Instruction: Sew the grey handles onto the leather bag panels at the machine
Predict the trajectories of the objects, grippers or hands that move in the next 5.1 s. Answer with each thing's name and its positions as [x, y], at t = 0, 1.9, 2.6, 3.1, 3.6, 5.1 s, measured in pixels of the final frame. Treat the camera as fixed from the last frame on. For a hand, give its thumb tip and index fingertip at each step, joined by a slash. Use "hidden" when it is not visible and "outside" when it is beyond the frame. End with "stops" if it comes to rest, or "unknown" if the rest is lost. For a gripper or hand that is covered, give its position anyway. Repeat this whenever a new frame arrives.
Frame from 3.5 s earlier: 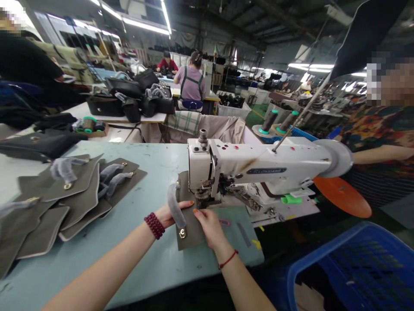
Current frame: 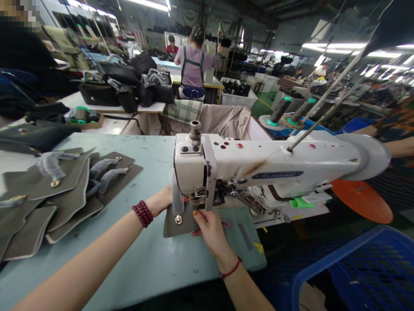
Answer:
olive leather panel with grey handle: [182, 210] [172, 193] [165, 205] [166, 207] [159, 216] [163, 204]
right hand: [195, 211]/[192, 220] [195, 204]/[189, 215] [197, 211]/[193, 216] [189, 204]/[190, 220] [193, 205]/[191, 219] [194, 201]/[190, 213]

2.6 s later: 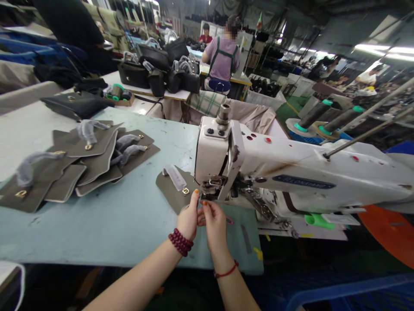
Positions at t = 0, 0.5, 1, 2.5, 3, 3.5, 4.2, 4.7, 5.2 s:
olive leather panel with grey handle: [176, 187] [176, 190] [169, 196] [174, 186] [171, 188] [165, 187] [164, 218] [164, 213] [166, 232]
left hand: [201, 193]/[208, 204] [175, 201]/[180, 183] [188, 209]/[198, 190] unknown
right hand: [205, 201]/[199, 204] [198, 192]/[196, 207] [202, 194]/[198, 206] [204, 191]/[197, 201] [202, 192]/[194, 199] [199, 200]/[191, 207] [202, 208]/[196, 217] [196, 192]/[187, 203] [196, 195]/[193, 208]

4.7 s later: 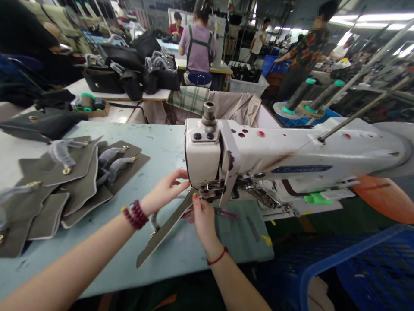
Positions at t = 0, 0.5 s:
olive leather panel with grey handle: [166, 227] [172, 245]

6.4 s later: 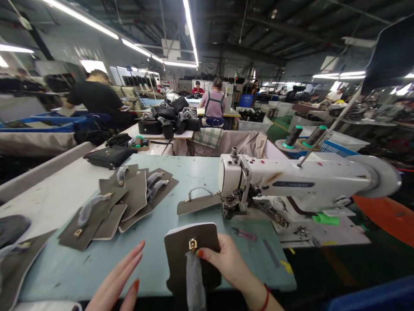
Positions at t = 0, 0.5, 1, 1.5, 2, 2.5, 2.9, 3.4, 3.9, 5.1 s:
olive leather panel with grey handle: [193, 263] [212, 270] [204, 266] [194, 237] [208, 197] [211, 192] [210, 199] [209, 195] [209, 190] [207, 220]
left hand: [138, 282]/[144, 252] [187, 238]/[187, 252] [163, 242]/[164, 245] [151, 237]/[164, 233] [207, 205]/[205, 202] [210, 199]/[209, 195] [211, 207]/[214, 208] [215, 211]/[215, 211] [214, 208]/[214, 208] [234, 241]/[242, 257]
right hand: [200, 252]/[195, 244] [234, 259]/[245, 266] [245, 251]/[244, 256] [230, 235]/[229, 251] [225, 218]/[221, 229] [225, 211]/[220, 221] [225, 212]/[219, 221] [223, 212]/[218, 221] [223, 209]/[215, 217] [237, 219]/[234, 228]

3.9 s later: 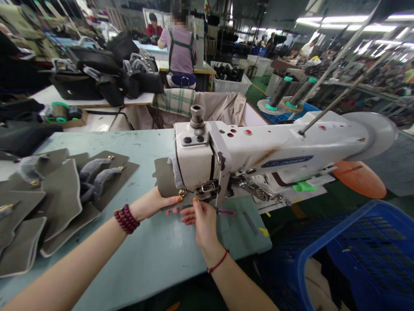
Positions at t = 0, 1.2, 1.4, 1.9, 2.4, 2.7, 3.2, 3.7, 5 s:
olive leather panel with grey handle: [148, 203] [148, 203] [148, 203] [139, 191] [104, 232] [74, 252] hidden hidden hidden
olive leather panel with grey handle: [171, 180] [170, 225] [170, 225] [170, 225] [170, 225] [170, 225] [170, 225] [169, 218] [164, 216]
pink thread snips: [226, 213] [226, 213] [221, 212] [224, 231] [195, 212] [190, 207] [227, 215] [231, 215] [231, 215]
left hand: [183, 199]/[184, 198] [211, 236]/[221, 250] [179, 218]/[185, 212] [137, 176]/[139, 173] [97, 213]/[102, 200] [87, 217]/[94, 207] [168, 200]/[176, 200] [187, 212]/[192, 194] [191, 208]/[188, 198]
right hand: [196, 197]/[187, 207] [214, 205]/[212, 214] [227, 217]/[223, 209] [232, 229]/[230, 225] [201, 218]/[202, 213] [194, 212]/[198, 214] [232, 219]/[229, 216] [197, 211]/[193, 208] [203, 210]/[195, 215]

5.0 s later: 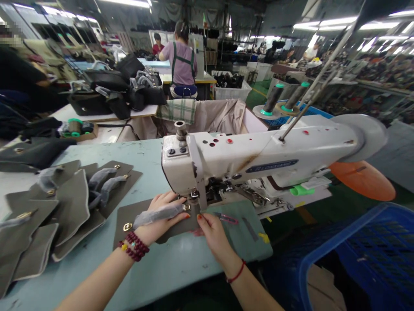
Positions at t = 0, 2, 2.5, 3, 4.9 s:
olive leather panel with grey handle: [158, 220] [165, 207] [161, 212] [154, 212] [156, 230]
left hand: [187, 213]/[185, 203] [184, 198]/[177, 205] [183, 225]/[188, 226] [189, 204]/[186, 220] [192, 199]/[196, 194]
right hand: [198, 215]/[192, 221] [195, 203]/[191, 216] [193, 202]/[189, 212] [193, 208]/[189, 217] [184, 207]/[180, 214]

